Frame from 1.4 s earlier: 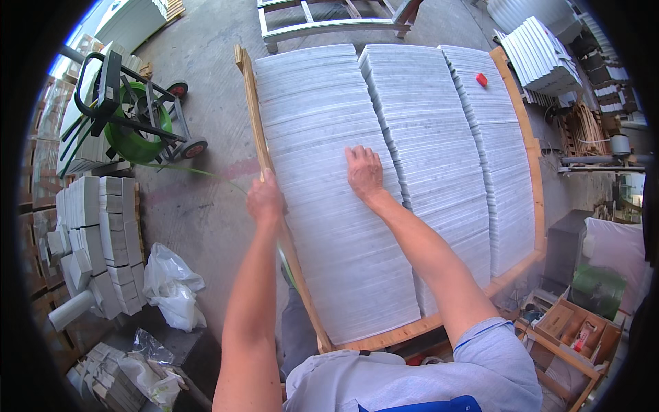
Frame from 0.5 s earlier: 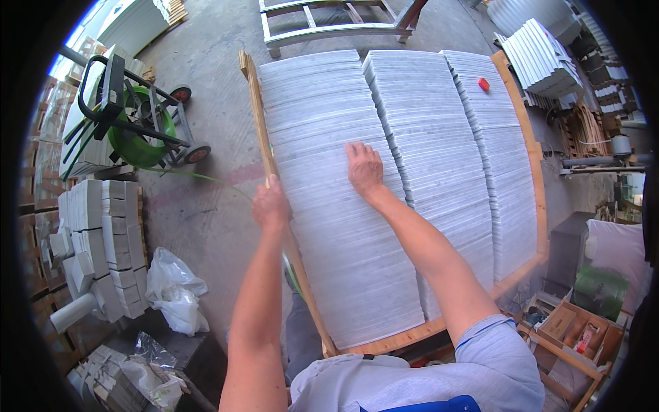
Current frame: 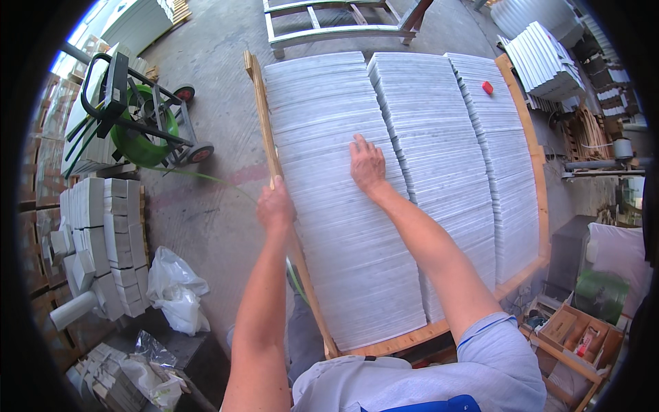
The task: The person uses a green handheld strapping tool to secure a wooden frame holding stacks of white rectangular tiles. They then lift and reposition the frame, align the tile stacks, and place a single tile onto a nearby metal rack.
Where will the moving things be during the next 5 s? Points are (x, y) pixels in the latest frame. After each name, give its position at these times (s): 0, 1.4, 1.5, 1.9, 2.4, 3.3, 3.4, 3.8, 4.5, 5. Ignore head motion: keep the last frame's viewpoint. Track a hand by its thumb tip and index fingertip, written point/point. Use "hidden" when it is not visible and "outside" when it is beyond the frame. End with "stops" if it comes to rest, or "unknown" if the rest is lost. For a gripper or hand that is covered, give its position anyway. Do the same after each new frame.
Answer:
right hand: (357, 154)/(354, 145) (353, 138)/(351, 131) (353, 137)/(351, 133) (352, 131)/(349, 121) (351, 128)/(348, 121) (348, 119)/(345, 109) (346, 118)/(345, 111) (346, 116)/(344, 108) (345, 110)/(341, 98) (342, 103)/(341, 99)

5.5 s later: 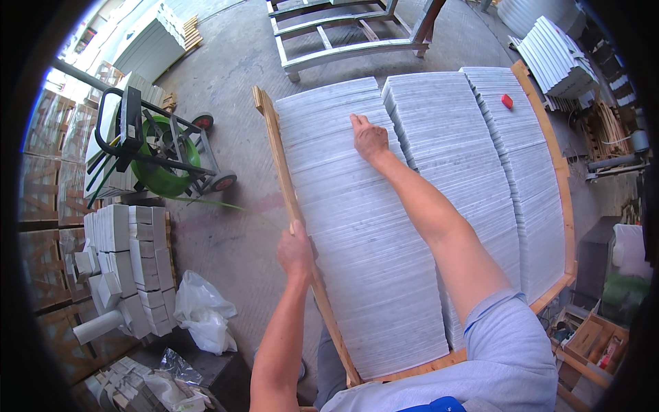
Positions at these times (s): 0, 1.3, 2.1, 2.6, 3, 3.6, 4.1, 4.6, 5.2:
left hand: (298, 222)/(296, 237) (298, 224)/(296, 237) (298, 225)/(296, 238) (298, 225)/(296, 237) (299, 225)/(296, 238) (299, 224)/(297, 238) (300, 219)/(298, 232) (290, 210)/(284, 225) (348, 254)/(331, 240)
right hand: (360, 130)/(354, 119) (351, 114)/(348, 106) (348, 110)/(347, 105) (346, 103)/(342, 94) (345, 101)/(343, 97) (347, 115)/(346, 101) (393, 262)/(389, 250) (409, 341)/(408, 334) (412, 399)/(413, 393)

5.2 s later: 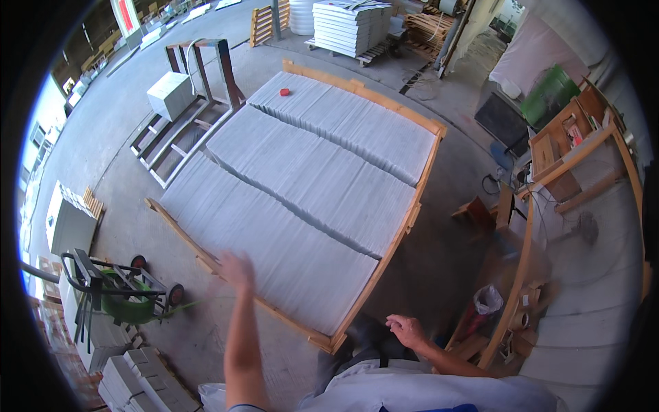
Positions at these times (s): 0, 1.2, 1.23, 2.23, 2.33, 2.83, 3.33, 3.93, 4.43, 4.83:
left hand: (242, 253)/(227, 252) (327, 306)/(307, 302) (327, 306)/(307, 302) (329, 310)/(309, 305) (328, 310)/(310, 306) (342, 285)/(324, 290) (359, 268)/(345, 269) (362, 265)/(347, 267) unknown
right hand: (392, 323)/(388, 316) (430, 265)/(426, 262) (433, 263)/(428, 260) (422, 245)/(417, 243) (422, 244)/(417, 242) (430, 192)/(424, 191) (419, 195)/(416, 190) (415, 199)/(416, 196) stops

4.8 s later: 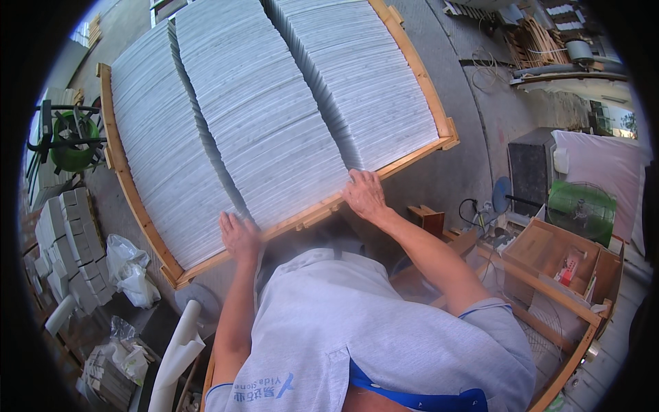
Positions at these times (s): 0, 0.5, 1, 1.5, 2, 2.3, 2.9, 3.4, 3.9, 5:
right hand: (343, 192)/(351, 187) (345, 190)/(351, 187) (339, 188)/(343, 172) (337, 186)/(343, 173) (333, 178)/(337, 164) (331, 177)/(335, 161) (330, 173)/(334, 160) (330, 161)/(329, 149) (328, 159)/(329, 148) (324, 148)/(322, 138)

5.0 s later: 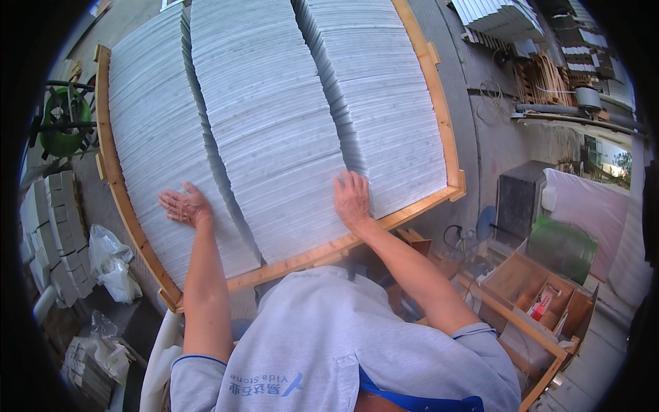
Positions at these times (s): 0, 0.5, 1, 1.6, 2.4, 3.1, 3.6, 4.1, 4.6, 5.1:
right hand: (339, 189)/(339, 177) (339, 188)/(338, 177) (334, 181)/(332, 165) (334, 173)/(331, 162) (330, 164)/(326, 152) (323, 153)/(319, 137) (323, 150)/(318, 137) (318, 143)/(314, 131) (317, 140)/(313, 128) (313, 133)/(310, 121)

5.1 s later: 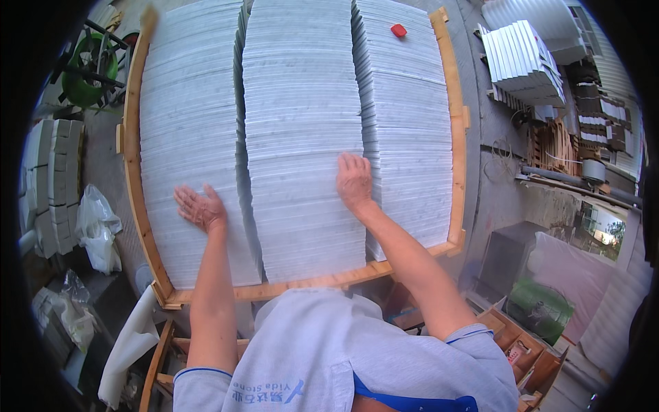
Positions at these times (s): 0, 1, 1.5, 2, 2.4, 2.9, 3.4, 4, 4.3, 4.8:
right hand: (342, 169)/(342, 156) (340, 157)/(339, 149) (340, 148)/(337, 135) (340, 145)/(337, 135) (340, 138)/(339, 124) (340, 131)/(337, 121) (340, 124)/(338, 119) (339, 118)/(337, 106) (339, 115)/(336, 104) (338, 108)/(335, 97)

